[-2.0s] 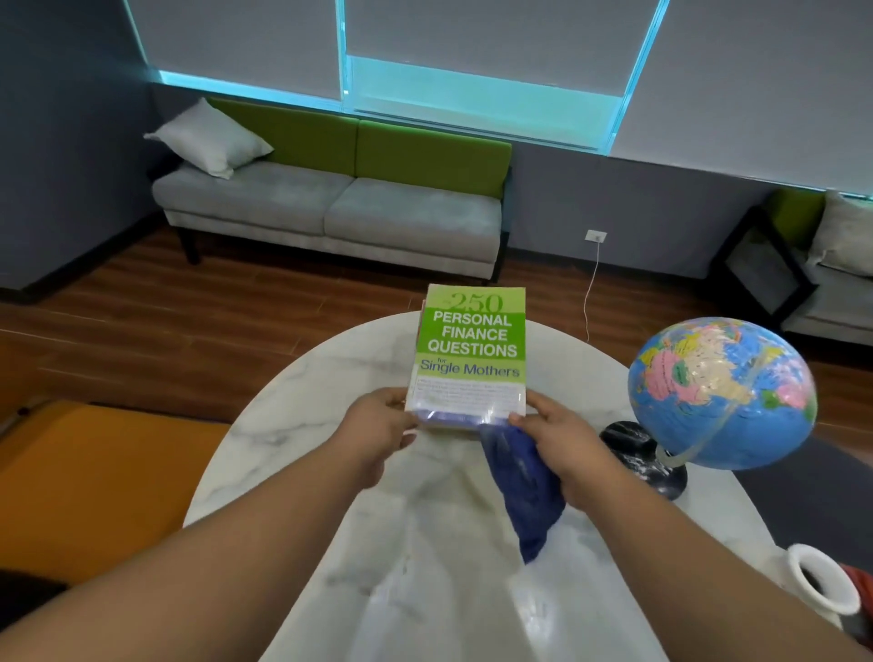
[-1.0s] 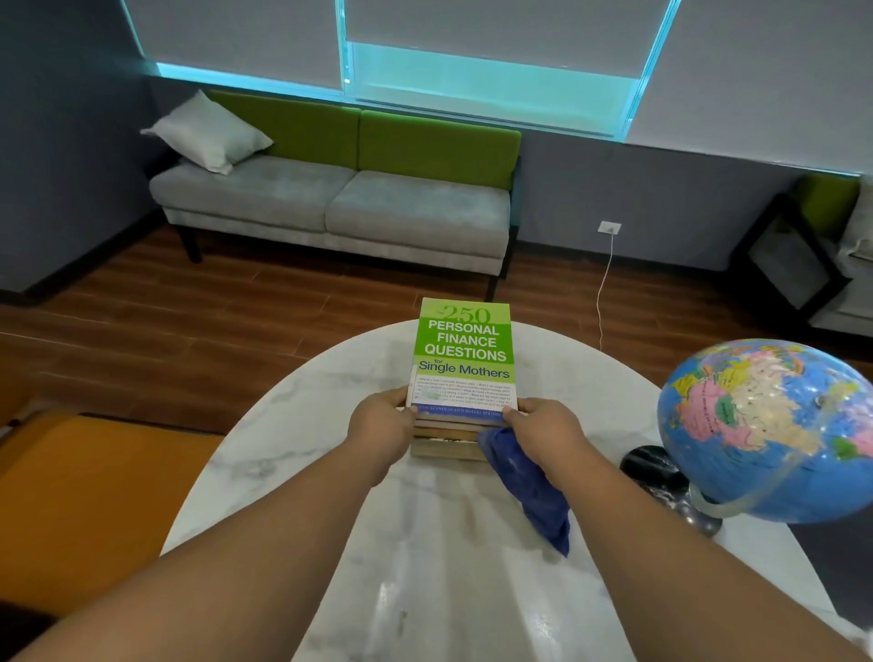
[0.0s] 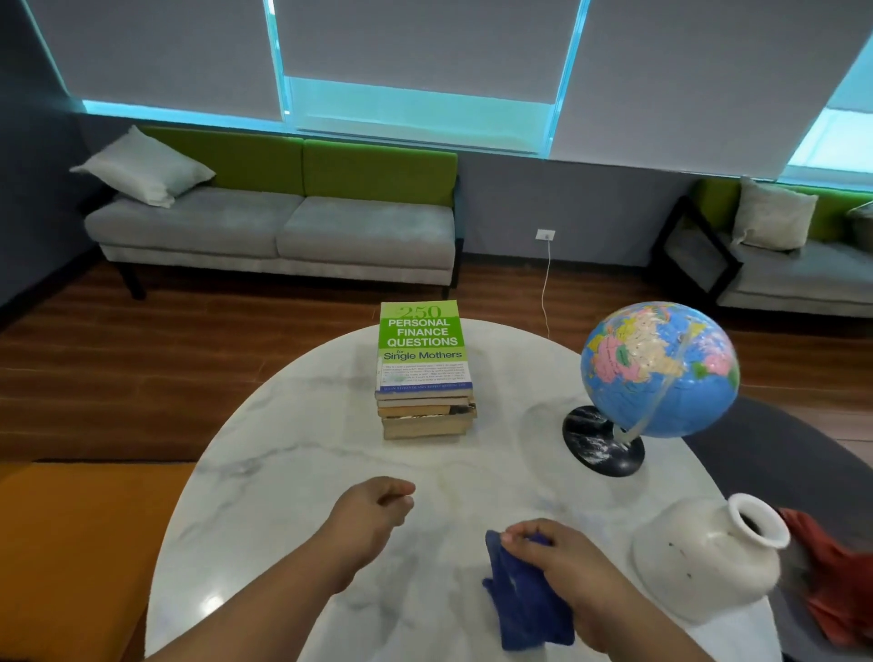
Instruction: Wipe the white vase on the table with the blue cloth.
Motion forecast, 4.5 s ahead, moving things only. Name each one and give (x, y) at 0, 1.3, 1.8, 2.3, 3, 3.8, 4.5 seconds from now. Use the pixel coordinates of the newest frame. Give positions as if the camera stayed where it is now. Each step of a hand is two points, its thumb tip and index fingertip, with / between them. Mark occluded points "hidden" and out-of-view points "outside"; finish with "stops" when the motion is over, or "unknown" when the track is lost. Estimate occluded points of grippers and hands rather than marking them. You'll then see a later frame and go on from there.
blue cloth: (527, 596) outside (764, 638) (647, 586) (641, 557) (646, 557) (622, 537)
white ceramic vase: (707, 556) (786, 596) (674, 570) (618, 586) (627, 588) (636, 585) (625, 588)
left hand: (409, 499)/(417, 488) (760, 538)/(748, 509) (583, 552)/(569, 511) (548, 624)/(536, 588) (552, 622)/(554, 587) (554, 611)/(554, 569) (552, 614)/(542, 563)
right hand: (496, 543)/(502, 546) (765, 652)/(761, 646) (740, 579)/(729, 561) (647, 550)/(633, 523) (630, 533)/(612, 520) (645, 536)/(626, 518) (627, 540)/(602, 514)

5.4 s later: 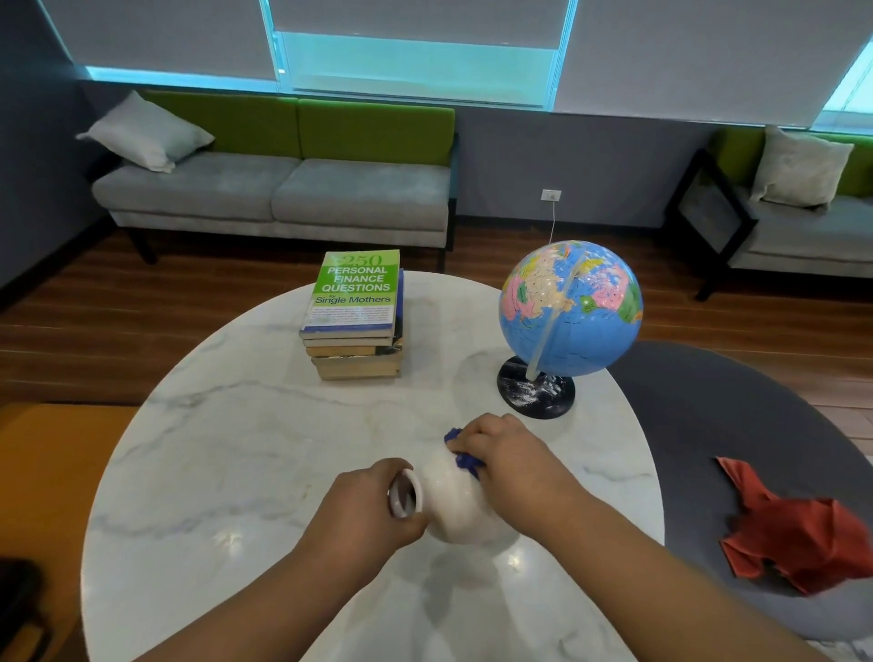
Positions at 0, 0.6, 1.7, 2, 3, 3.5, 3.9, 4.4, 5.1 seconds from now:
blue cloth: (464, 453) (465, 467) (481, 468) (479, 472) (465, 473) (491, 464) (483, 467) (475, 464) (469, 465)
right hand: (471, 456)/(439, 431) (457, 469)/(440, 443) (481, 478)/(457, 467) (462, 478)/(436, 460) (459, 479)/(430, 458) (492, 471)/(463, 457) (498, 479)/(467, 471) (483, 467)/(449, 452) (466, 485)/(431, 482)

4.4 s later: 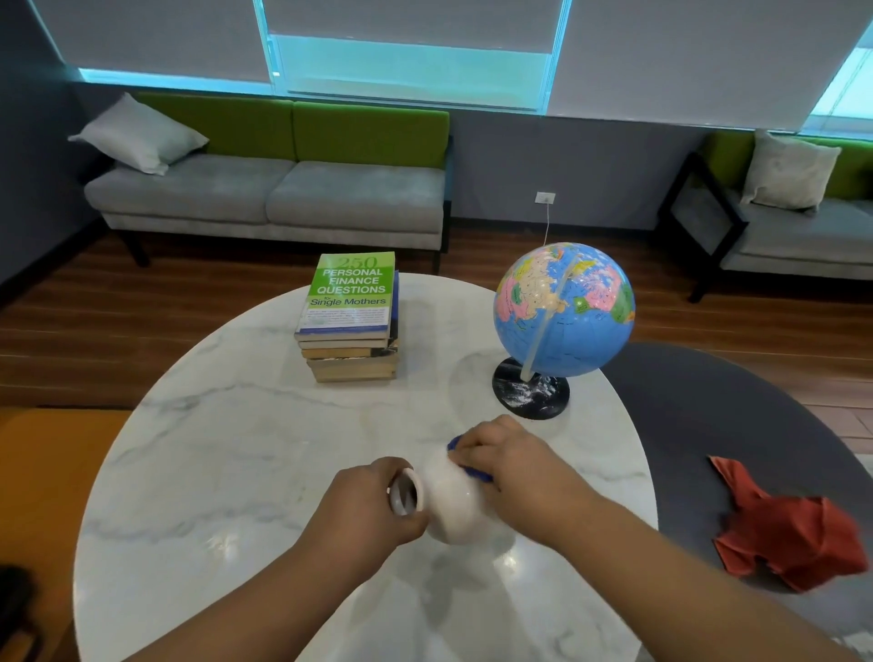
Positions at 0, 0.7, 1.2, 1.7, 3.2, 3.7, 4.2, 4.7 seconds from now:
blue cloth: (471, 464) (465, 466) (502, 470) (517, 474) (504, 470) (542, 390) (496, 451) (447, 461)
left hand: (426, 514)/(419, 483) (422, 506)/(416, 481) (423, 512)/(419, 479) (421, 520)/(417, 493) (415, 521)/(408, 501) (419, 525)/(411, 498) stops
right hand: (478, 468)/(445, 453) (461, 485)/(426, 482) (503, 453)/(463, 434) (519, 469)/(485, 442) (524, 487)/(479, 469) (556, 350)/(551, 310) (508, 422)/(485, 400) (429, 499)/(410, 476)

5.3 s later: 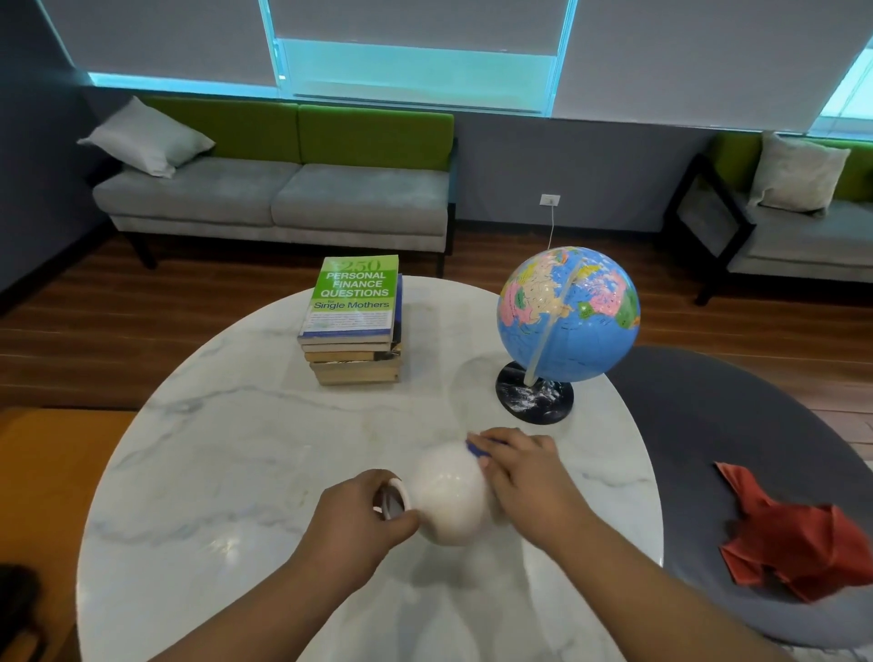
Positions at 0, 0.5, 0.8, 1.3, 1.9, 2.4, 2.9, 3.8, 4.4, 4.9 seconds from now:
blue cloth: (479, 449) (468, 454) (532, 498) (510, 479) (502, 462) (471, 457) (455, 468) (462, 458) (459, 457) (445, 482)
white ceramic vase: (452, 494) (456, 500) (461, 506) (462, 506) (464, 501) (465, 508) (462, 505) (460, 501) (459, 502) (461, 508)
left hand: (422, 517)/(412, 501) (424, 539)/(426, 493) (411, 520)/(400, 489) (413, 522)/(399, 495) (425, 512)/(415, 494) (442, 529)/(429, 482) (436, 518)/(429, 484) (435, 514)/(422, 492) (440, 515)/(423, 494) (435, 519)/(424, 499)
right hand: (481, 450)/(463, 431) (475, 453)/(455, 431) (521, 458)/(500, 446) (516, 472)/(495, 439) (506, 473)/(477, 446) (471, 481)/(443, 464) (453, 503)/(434, 495) (470, 476)/(446, 472) (469, 481)/(447, 475) (456, 502)/(432, 500)

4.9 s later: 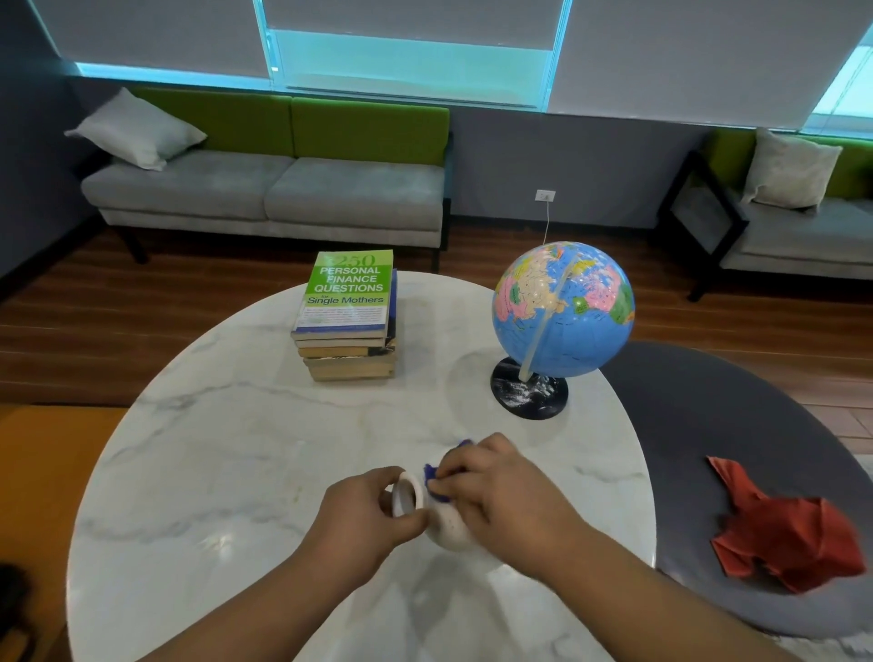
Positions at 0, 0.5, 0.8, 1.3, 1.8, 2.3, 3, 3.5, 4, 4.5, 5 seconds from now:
blue cloth: (439, 478) (475, 449) (451, 468) (478, 463) (478, 472) (462, 464) (541, 495) (523, 482) (461, 461) (466, 458) (496, 482)
white ceramic vase: (456, 504) (469, 506) (468, 517) (463, 508) (460, 504) (456, 502) (460, 493) (451, 488) (436, 493) (441, 488) (444, 483)
left hand: (430, 514)/(419, 495) (439, 526)/(428, 495) (432, 535)/(428, 506) (434, 535)/(424, 505) (436, 525)/(422, 499) (436, 518)/(419, 493) (403, 528)/(413, 476) (404, 538)/(405, 504) (405, 528)/(402, 506) (404, 521)/(400, 501) (411, 511)/(398, 512)
right hand: (450, 498)/(426, 495) (485, 446)/(463, 439) (459, 476)/(437, 470) (492, 482)/(468, 472) (487, 502)/(459, 497) (473, 502)/(445, 496) (534, 458)/(515, 442) (515, 456)/(501, 441) (469, 484)/(445, 458) (478, 482)/(453, 453) (494, 458)/(480, 438)

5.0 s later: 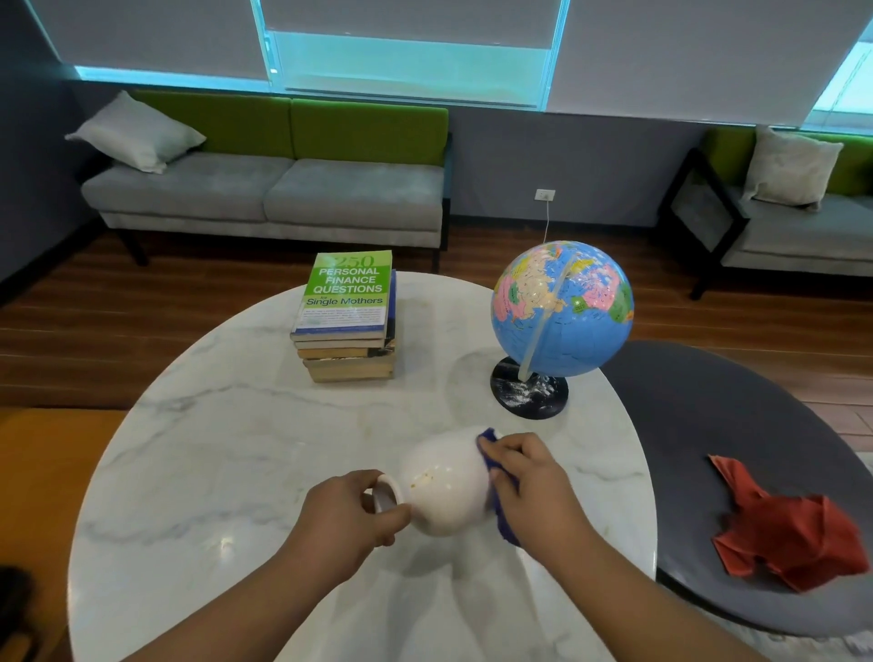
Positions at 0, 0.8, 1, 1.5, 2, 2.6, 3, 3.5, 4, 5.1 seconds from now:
blue cloth: (495, 482) (460, 436) (429, 462) (447, 466) (428, 495) (431, 470) (432, 477) (437, 489) stops
white ceramic vase: (443, 483) (447, 485) (460, 482) (450, 484) (468, 486) (477, 488) (477, 487) (473, 492) (466, 500) (454, 495)
left hand: (410, 512)/(397, 513) (417, 509)/(401, 509) (416, 508)/(406, 505) (409, 515)/(400, 509) (420, 510)/(414, 493) (440, 510)/(423, 494) (437, 513)/(424, 501) (435, 515)/(422, 489) (427, 523)/(418, 511) (417, 534)/(411, 513)
right hand: (493, 458)/(480, 438) (469, 466)/(444, 438) (441, 534)/(414, 509) (463, 508)/(428, 498) (419, 488)/(396, 445) (435, 472)/(413, 456) (438, 484)/(424, 476) (436, 501)/(418, 483) (423, 491)/(405, 477) (438, 489)/(413, 473)

